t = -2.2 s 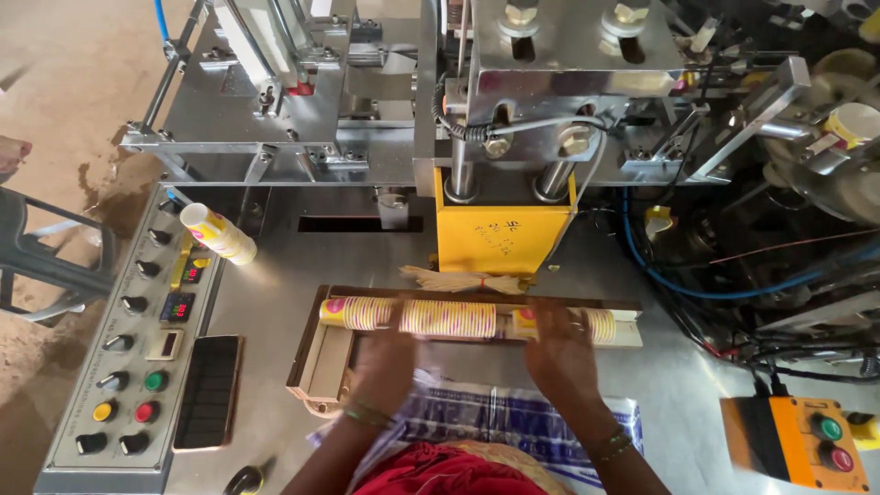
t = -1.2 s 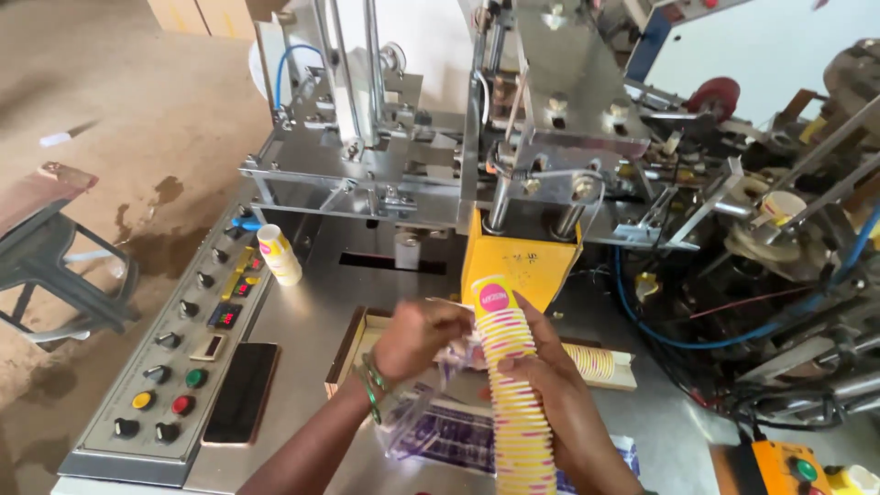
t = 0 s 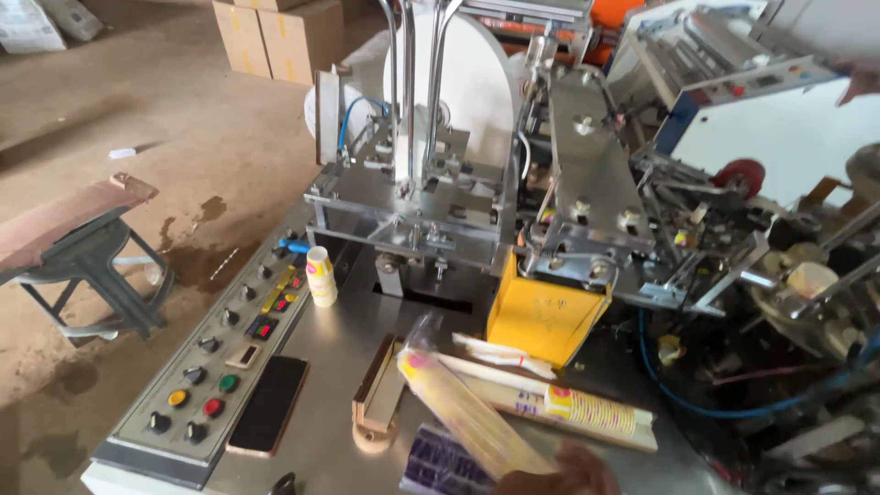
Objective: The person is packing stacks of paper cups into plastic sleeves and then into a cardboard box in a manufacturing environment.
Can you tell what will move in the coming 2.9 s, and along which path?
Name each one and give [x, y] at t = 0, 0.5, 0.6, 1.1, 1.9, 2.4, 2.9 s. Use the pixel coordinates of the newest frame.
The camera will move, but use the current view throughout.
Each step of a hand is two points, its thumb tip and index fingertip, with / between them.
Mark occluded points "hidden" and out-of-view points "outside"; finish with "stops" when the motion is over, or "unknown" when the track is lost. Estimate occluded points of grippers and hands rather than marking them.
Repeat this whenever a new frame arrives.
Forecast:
long stack of paper cups: [474, 424] [512, 456] [523, 465] outside [552, 491] outside outside
clear printed plastic sleeve: [461, 410] [511, 489] outside [581, 486] [542, 471] [525, 467] outside
right hand: [561, 472]/[560, 439] outside outside [635, 459]/[626, 454] [582, 452]/[575, 446] [555, 474]/[570, 462] [648, 476]/[655, 461]

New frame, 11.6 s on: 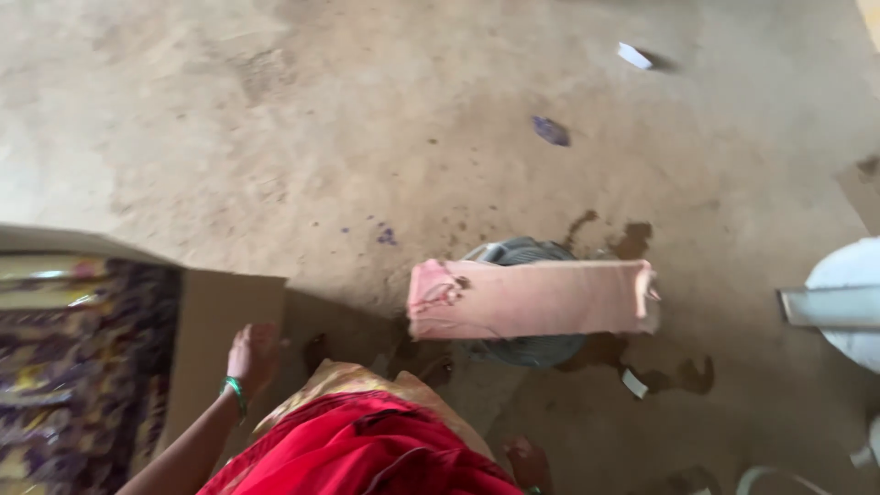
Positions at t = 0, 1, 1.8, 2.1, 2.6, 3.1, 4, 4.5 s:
pink cloth: [531, 298] [517, 291] [487, 293] [486, 291] [500, 293] [490, 294] [494, 291] [515, 293]
left hand: [279, 340]/[262, 327] [372, 357]/[367, 343] [387, 338]/[386, 339] [419, 359]/[417, 352] [378, 364]/[373, 352] [383, 381]/[377, 369] [390, 332]/[388, 335] [406, 316]/[399, 303]

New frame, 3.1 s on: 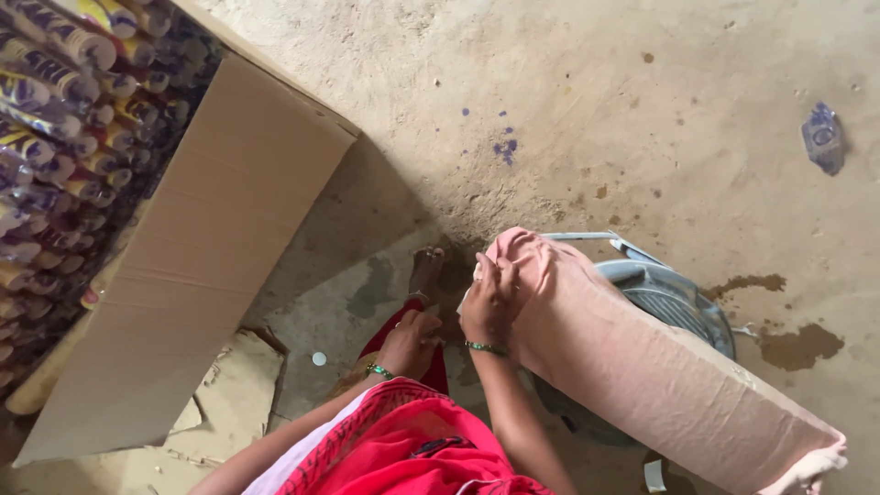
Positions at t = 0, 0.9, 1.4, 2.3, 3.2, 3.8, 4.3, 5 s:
pink cloth: [657, 374] [660, 361] [691, 386] [718, 385] [718, 385] [739, 393] [737, 399] [719, 405]
stack of flat paper cup blanks: hidden hidden hidden hidden hidden hidden [505, 297] [545, 312]
left hand: [433, 342]/[435, 324] [476, 290]/[472, 288] [511, 308]/[514, 287] [523, 237]/[512, 233] [572, 251]/[542, 268] [579, 299]/[561, 282] [558, 319]/[547, 279] [552, 327]/[570, 280]
right hand: [479, 280]/[482, 255] [486, 328]/[492, 285] [607, 344]/[621, 333] [503, 237]/[537, 243] [512, 278]/[535, 280] [585, 307]/[625, 289] [561, 305]/[607, 274] [656, 343]/[687, 355]

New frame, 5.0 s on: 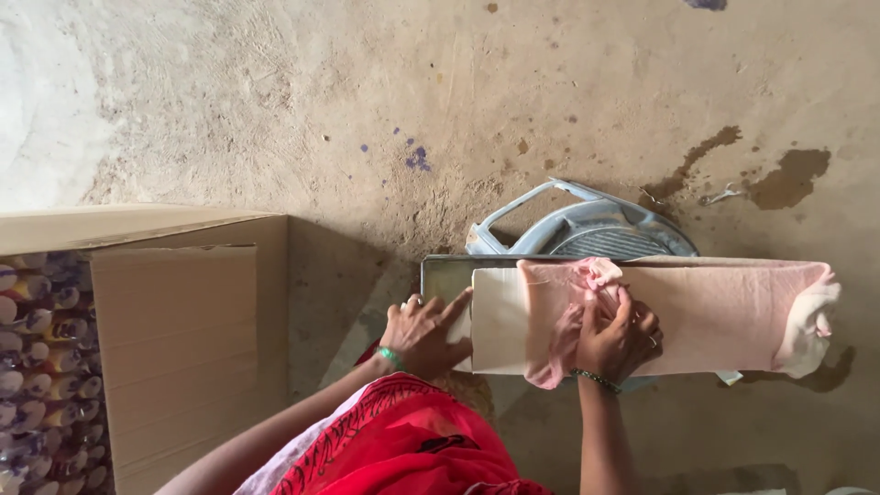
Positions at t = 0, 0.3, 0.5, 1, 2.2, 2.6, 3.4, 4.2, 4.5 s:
pink cloth: [681, 318] [673, 317] [668, 317] [588, 339] [607, 317] [648, 354] stops
stack of flat paper cup blanks: [454, 334] [441, 366] [452, 378] [420, 449] outside outside outside outside outside
left hand: [465, 346]/[466, 289] [457, 389]/[456, 329] [462, 397]/[458, 352] [441, 427]/[442, 384] outside/[295, 484] outside outside outside outside
right hand: [587, 295]/[620, 292] [584, 299]/[598, 296] [579, 298]/[597, 296] [452, 376]/[441, 357] [592, 362]/[553, 348] outside unknown

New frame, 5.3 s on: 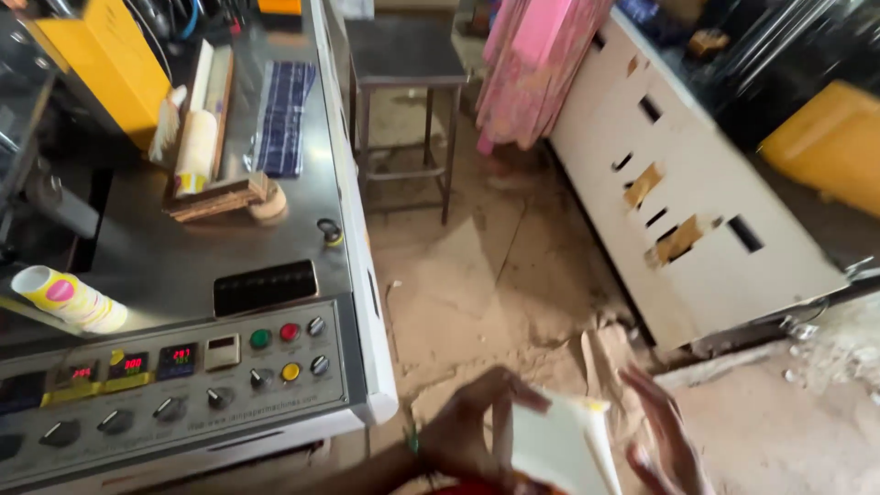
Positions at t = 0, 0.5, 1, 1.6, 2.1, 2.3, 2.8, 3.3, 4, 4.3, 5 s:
stack of flat paper cup blanks: [561, 445] [520, 178] [496, 66] [356, 74] [314, 121] [319, 139] [319, 150] [289, 96] [339, 116] [323, 160] [319, 144]
single yellow cup blank: hidden [480, 189] [483, 94] [360, 92] [306, 145] [305, 166] [226, 174] [216, 231] stops
left hand: [521, 489]/[536, 409] [462, 191]/[501, 184] [459, 104]/[485, 86] [353, 84]/[331, 96] [313, 129]/[305, 162] [315, 147]/[316, 176] [320, 151]/[319, 185] [304, 122]/[291, 112] [333, 121]/[307, 155] [320, 162]/[307, 190] [325, 167]/[289, 163]
right hand: [649, 463]/[638, 405] [607, 189]/[540, 180] [554, 103]/[527, 88] [373, 70]/[344, 43] [304, 92]/[298, 93] [304, 114]/[298, 117] [224, 126]/[219, 135] [299, 70]/[266, 81] [347, 92]/[315, 128] [335, 144]/[308, 177] [323, 129]/[290, 127]

